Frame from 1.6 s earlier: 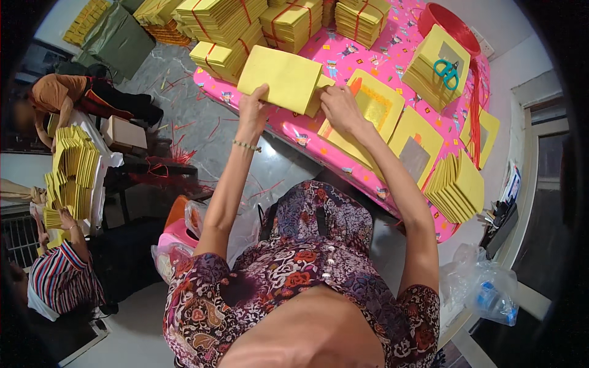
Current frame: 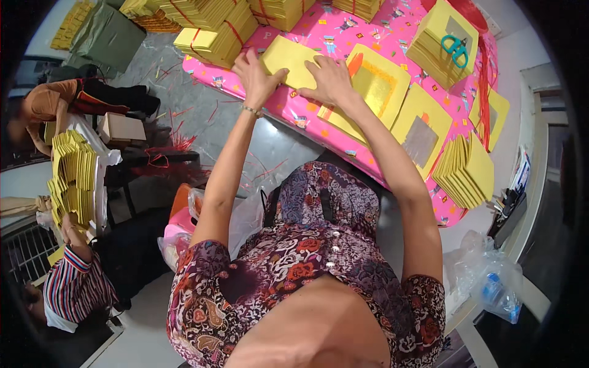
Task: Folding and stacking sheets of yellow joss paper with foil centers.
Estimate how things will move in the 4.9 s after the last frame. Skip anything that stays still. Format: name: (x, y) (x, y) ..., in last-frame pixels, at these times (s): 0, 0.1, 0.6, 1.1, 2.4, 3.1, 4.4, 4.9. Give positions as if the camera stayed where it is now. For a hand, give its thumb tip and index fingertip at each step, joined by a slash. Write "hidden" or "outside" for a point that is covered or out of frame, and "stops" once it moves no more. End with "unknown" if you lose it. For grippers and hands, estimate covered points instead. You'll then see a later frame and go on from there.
yellow joss paper with gold foil: (372, 88) (372, 88) (372, 88) (369, 92) (369, 91) (377, 83) (374, 74) (374, 73)
left hand: (283, 66)/(261, 55) (283, 69)/(263, 52) (284, 69)/(272, 51) (312, 88)/(314, 73) (329, 113)/(338, 96) (349, 94)/(346, 81) unknown
right hand: (301, 92)/(310, 64) (300, 92)/(309, 63) (365, 133)/(369, 115) (371, 137)/(372, 130) unknown

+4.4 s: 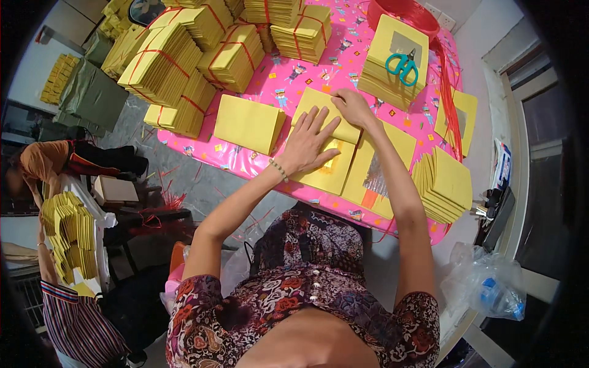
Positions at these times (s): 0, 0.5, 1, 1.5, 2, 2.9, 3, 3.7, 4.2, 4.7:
right hand: (333, 99)/(335, 97) (332, 100)/(333, 96) (331, 137)/(332, 118) (348, 141)/(360, 133) (345, 133)/(351, 143) (350, 115)/(364, 103) (351, 107)/(360, 95) (337, 154)/(342, 129) (334, 163)/(335, 136) (336, 140)/(339, 128)

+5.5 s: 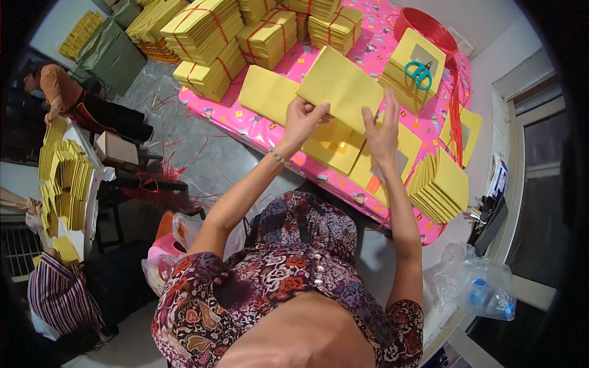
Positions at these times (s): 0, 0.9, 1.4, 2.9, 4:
yellow joss paper with gold foil: (340, 88) (273, 96) (275, 99) (278, 94) (278, 94)
yellow joss paper with gold foil: (333, 143) (333, 143) (333, 143) (339, 124) (340, 121)
left hand: (325, 103)/(323, 100) (259, 97)/(252, 94) (260, 100)/(250, 95) (285, 106)/(287, 90) (304, 148)/(311, 132)
right hand: (363, 108)/(384, 89) (297, 98)/(306, 84) (299, 100)/(307, 85) (345, 166)/(345, 158) (350, 156)/(347, 156)

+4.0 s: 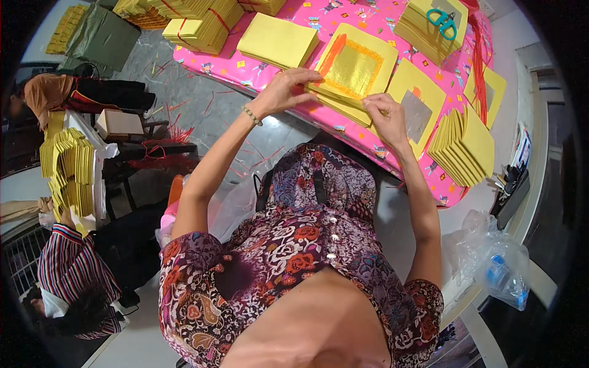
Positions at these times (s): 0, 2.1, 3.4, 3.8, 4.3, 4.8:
yellow joss paper with gold foil: (354, 66) (366, 45) (373, 46) (371, 46) stops
left hand: (314, 96)/(321, 78) (365, 86)/(368, 54) (354, 84)/(360, 54) (354, 83)/(359, 54) (354, 82)/(363, 56) (358, 82)/(364, 58)
right hand: (366, 105)/(364, 105) (361, 43)/(365, 37) (376, 71)/(377, 80) (372, 72)/(373, 81) (373, 73)/(376, 80) (375, 76)/(385, 72)

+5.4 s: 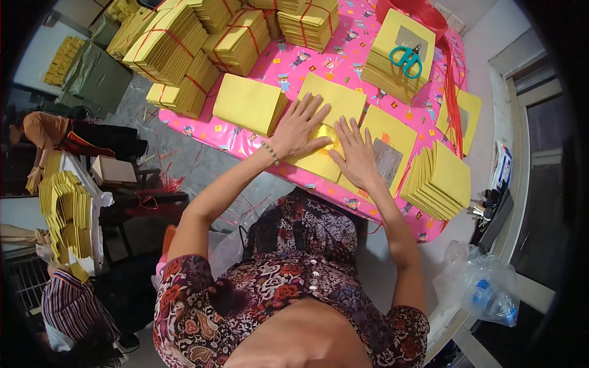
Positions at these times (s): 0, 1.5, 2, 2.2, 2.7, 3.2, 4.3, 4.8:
yellow joss paper with gold foil: (332, 100) (317, 100) (241, 98) (244, 101) stops
yellow joss paper with gold foil: (321, 155) (321, 155) (321, 155) (321, 155) (321, 155) (321, 155) (323, 122) (324, 121)
left hand: (330, 140)/(330, 106) (302, 110)/(295, 97) (230, 101)/(224, 97) (235, 104)/(228, 102) (240, 106)/(228, 101) (239, 108)/(244, 101) (286, 158)/(292, 140) (287, 157)/(292, 139)
right hand: (331, 151)/(339, 123) (354, 105)/(368, 89) (277, 86)/(284, 77) (273, 89)/(281, 80) (276, 96)/(287, 85) (287, 98)/(293, 86) (332, 158)/(332, 158) (334, 157)/(334, 157)

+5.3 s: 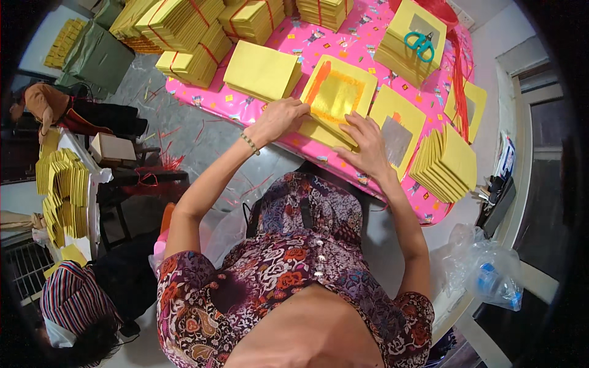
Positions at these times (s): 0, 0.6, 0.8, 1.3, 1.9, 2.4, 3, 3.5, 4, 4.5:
yellow joss paper with gold foil: (336, 98) (352, 72) (349, 74) (350, 71) (347, 70) (361, 71) (361, 75) (356, 75) (353, 76) (356, 69)
left hand: (304, 119)/(303, 115) (345, 119)/(354, 89) (347, 117)/(353, 87) (349, 116)/(352, 86) (348, 116)/(350, 90) (343, 113)/(349, 89) (339, 114)/(344, 87) (335, 117)/(339, 89) (332, 97)/(325, 89) (332, 82)/(332, 78)
right hand: (341, 141)/(344, 130) (366, 83)/(370, 91) (363, 80)/(365, 90) (350, 68)/(357, 62) (344, 78)/(349, 68) (351, 117)/(354, 94) (343, 123)/(348, 98) (343, 123)/(346, 98) (350, 104)/(355, 94) (359, 102)/(368, 90)

